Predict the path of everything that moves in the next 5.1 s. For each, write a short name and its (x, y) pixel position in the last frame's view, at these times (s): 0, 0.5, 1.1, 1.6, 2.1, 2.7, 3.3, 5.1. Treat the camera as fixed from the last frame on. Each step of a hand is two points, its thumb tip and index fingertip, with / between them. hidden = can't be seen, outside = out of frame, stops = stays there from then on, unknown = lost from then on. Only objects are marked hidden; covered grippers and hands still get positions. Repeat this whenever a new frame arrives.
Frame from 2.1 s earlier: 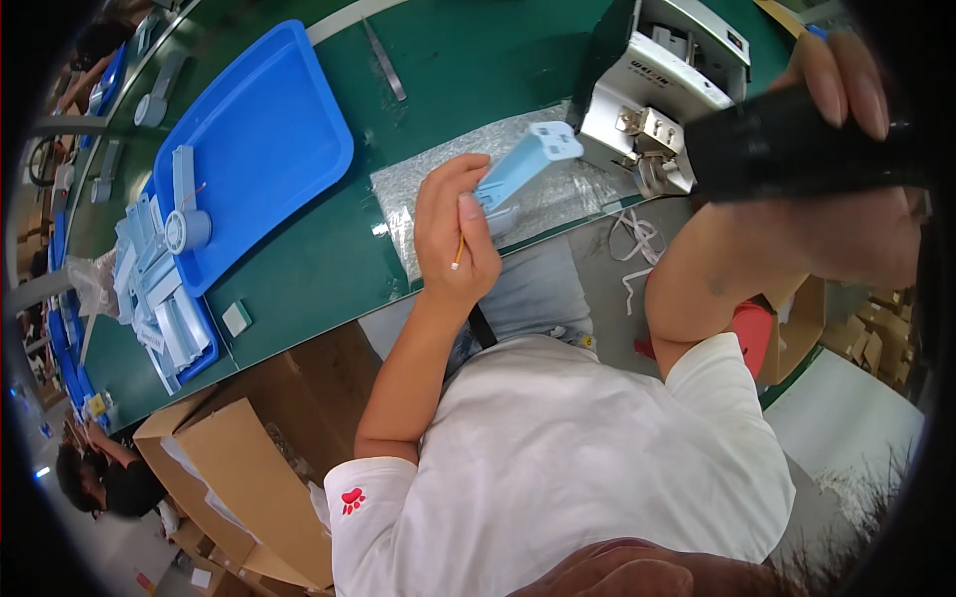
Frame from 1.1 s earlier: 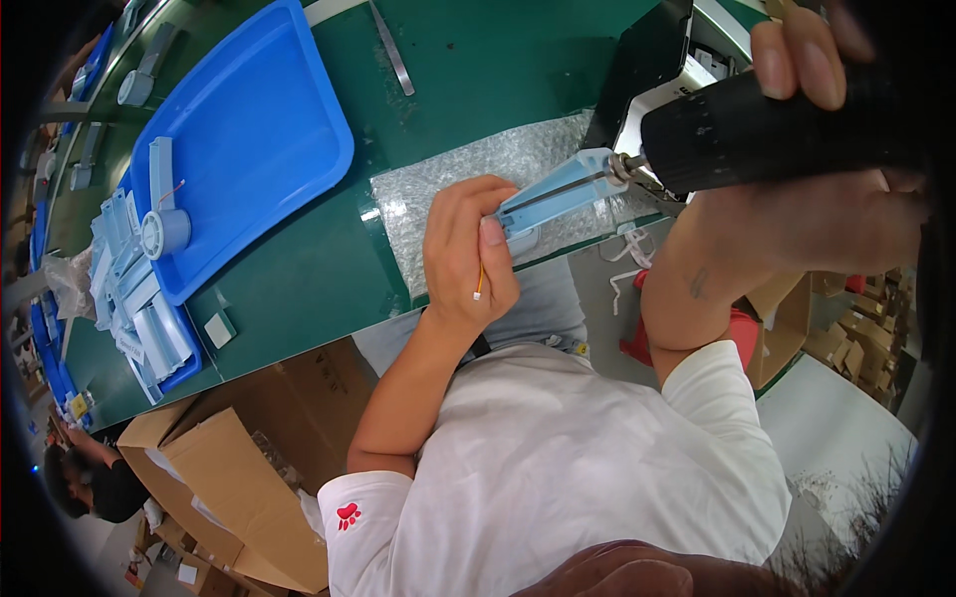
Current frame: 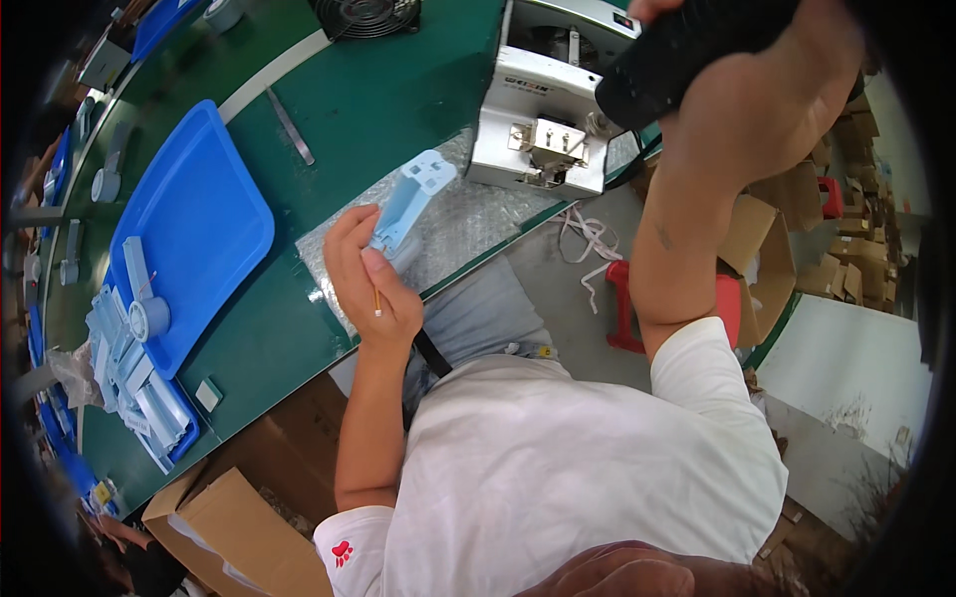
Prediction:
black electric screwdriver: (680, 57) (572, 91) (584, 105) (576, 85) (579, 77) (582, 69) (567, 92) (733, 50)
light blue plastic fan housing: (403, 206) (403, 221) (411, 222) (398, 229) (399, 225) (403, 220) (411, 225) (195, 23)
light blue plastic fan housing: (109, 175) (109, 175) (109, 175) (109, 175) (109, 175) (109, 175) hidden (146, 112)
left hand: (372, 244)/(378, 216) (384, 241)/(395, 217) (388, 240)/(396, 218) (370, 242)/(382, 215) (369, 247)/(381, 218) (390, 238)/(396, 217) (384, 241)/(399, 218) (160, 111)/(150, 122)

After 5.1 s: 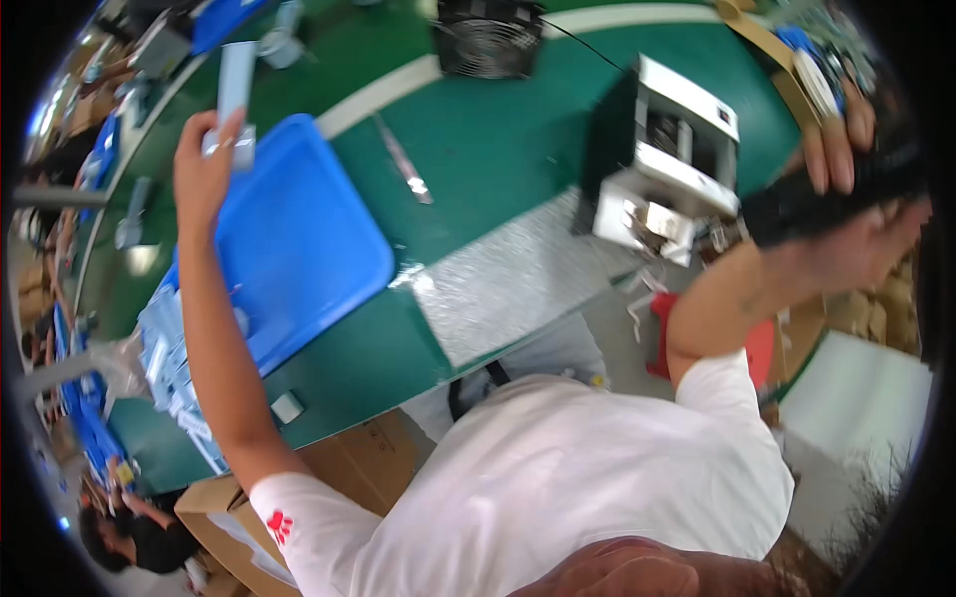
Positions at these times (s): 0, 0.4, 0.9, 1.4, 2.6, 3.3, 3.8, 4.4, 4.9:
black electric screwdriver: (814, 199) (806, 200) (726, 237) (682, 207) (701, 196) (779, 218) (832, 238) (797, 251) (701, 211)
light blue plastic fan housing: (233, 119) (523, 267) (538, 274) (542, 279) (536, 276) (523, 276) (536, 282) (556, 293) (551, 288)
left hand: (241, 117)/(226, 126) (464, 269)/(465, 248) (492, 285)/(503, 262) (500, 286)/(508, 268) (492, 281)/(502, 264) (482, 282)/(492, 263) (484, 287)/(491, 264) (505, 294)/(514, 272) (502, 291)/(513, 270)

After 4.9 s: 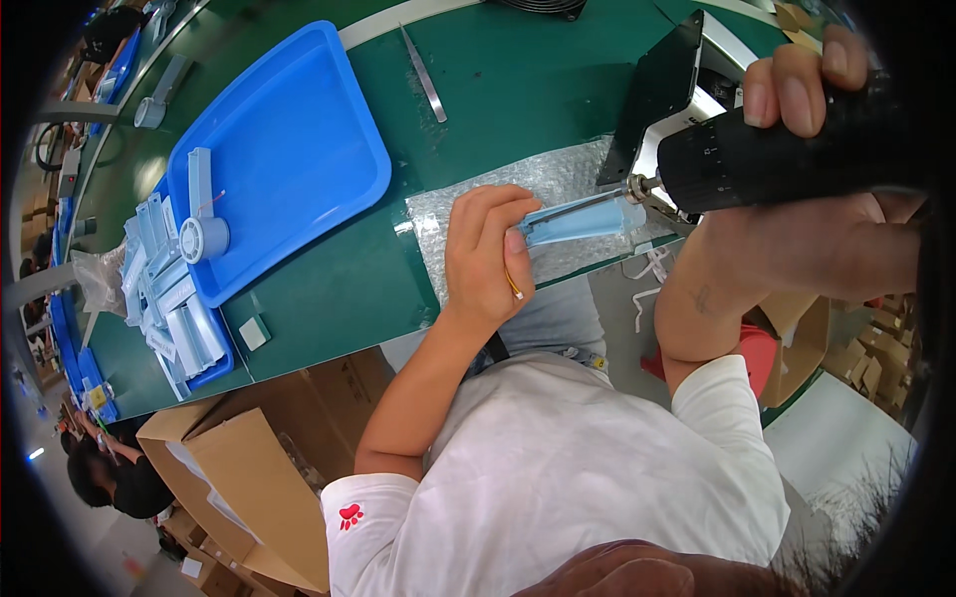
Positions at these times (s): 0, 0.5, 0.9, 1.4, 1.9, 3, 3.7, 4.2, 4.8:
black electric screwdriver: (762, 154) (756, 176) (793, 158) (875, 205) (811, 225) (808, 180) (865, 188) (789, 182) (780, 182)
light blue plastic fan housing: (572, 222) (564, 218) (559, 209) (518, 202) (556, 209) (553, 200) (532, 206) (575, 214) (582, 219)

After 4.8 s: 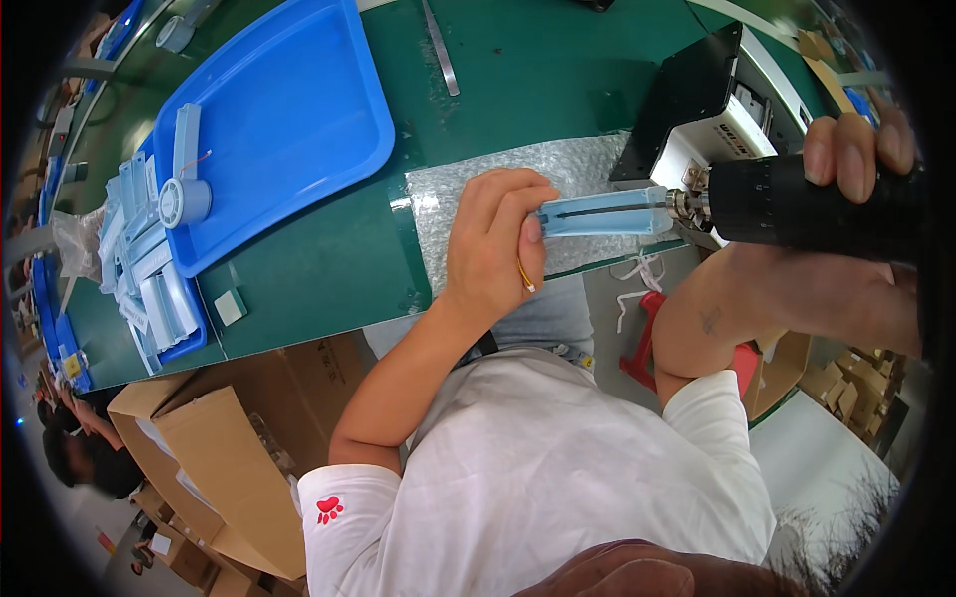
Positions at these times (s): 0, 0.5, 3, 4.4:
black electric screwdriver: (807, 204) (800, 238) (878, 250) (839, 213)
light blue plastic fan housing: (590, 213) (597, 222) outside hidden
light blue plastic fan housing: (178, 30) (178, 30) (225, 8) (568, 189)
left hand: (531, 210)/(548, 193) (532, 212)/(550, 193) (223, 25)/(214, 12) (516, 193)/(534, 176)

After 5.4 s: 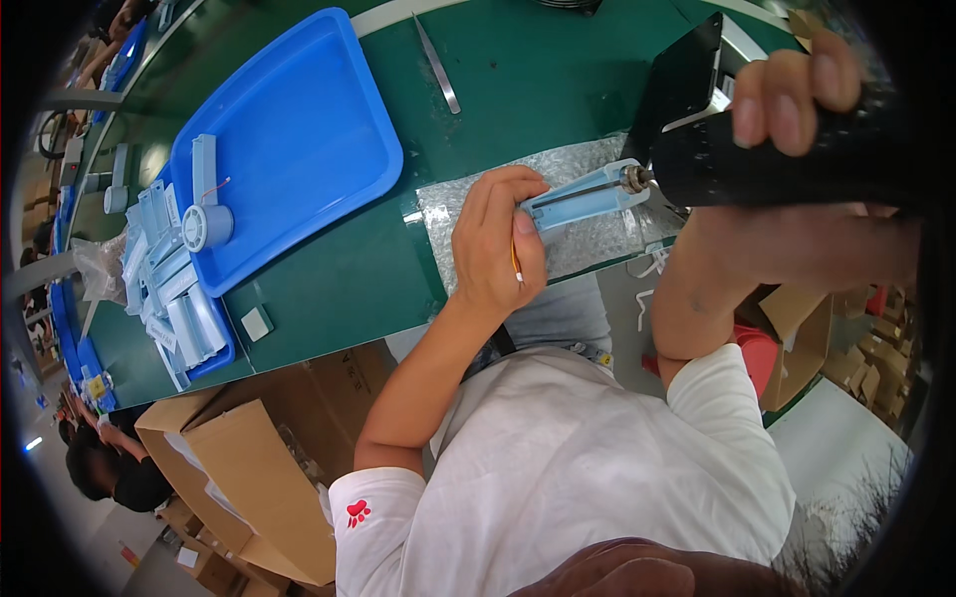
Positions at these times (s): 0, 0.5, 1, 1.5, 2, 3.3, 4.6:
black electric screwdriver: (754, 157) (907, 235) (877, 216) (879, 202) (870, 217) (800, 178) (796, 223)
light blue plastic fan housing: (575, 199) (537, 187) (555, 199) (547, 203) (537, 199) (573, 206) (585, 214)
left hand: (526, 211)/(537, 192) (502, 203)/(521, 178) (511, 209)/(524, 186) (513, 208)/(525, 187) (506, 209)/(520, 186) (525, 210)/(536, 189) (529, 214)/(541, 194)

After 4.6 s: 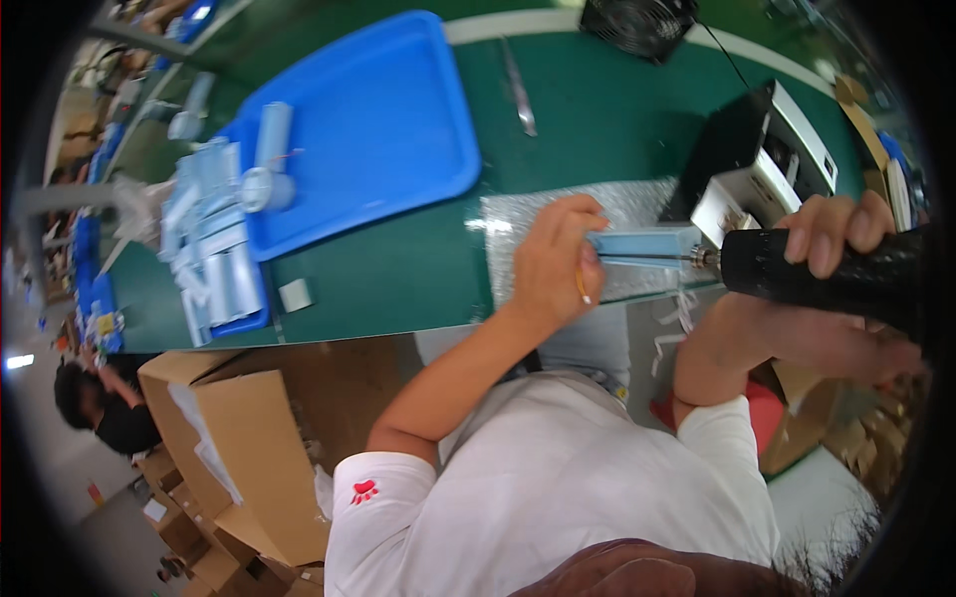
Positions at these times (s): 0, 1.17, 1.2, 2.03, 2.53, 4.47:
black electric screwdriver: (814, 273) (849, 286) (845, 290) (803, 258) (887, 275) hidden
light blue plastic fan housing: (635, 246) (627, 240) (627, 239) (635, 240) (615, 210) hidden
light blue plastic fan housing: (190, 116) (190, 116) (190, 116) (190, 116) (190, 116) (519, 172)
left hand: (586, 238)/(599, 222) (582, 236)/(593, 218) (583, 238)/(594, 218) (586, 242)/(598, 221) (569, 215)/(577, 198) (524, 149)/(522, 139)

